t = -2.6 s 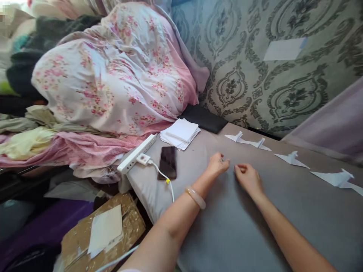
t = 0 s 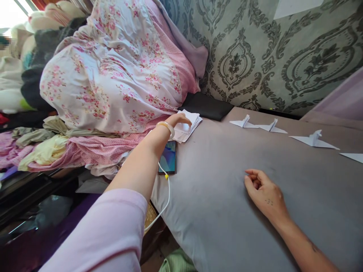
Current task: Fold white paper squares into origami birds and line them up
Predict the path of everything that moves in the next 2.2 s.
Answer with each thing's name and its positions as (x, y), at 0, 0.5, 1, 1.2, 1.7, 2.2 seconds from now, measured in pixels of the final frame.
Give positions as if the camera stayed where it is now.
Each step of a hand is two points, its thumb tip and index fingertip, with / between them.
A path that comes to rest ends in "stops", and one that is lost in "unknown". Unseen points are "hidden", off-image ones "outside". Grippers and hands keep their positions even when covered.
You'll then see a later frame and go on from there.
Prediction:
white paper square: (187, 120) (188, 120) (188, 121) (188, 120) (173, 104) (301, 192)
right hand: (246, 178)/(246, 173) (247, 178)/(246, 174) (247, 178)/(246, 174) (246, 178)/(246, 174) (246, 177)/(246, 173) outside/(311, 188)

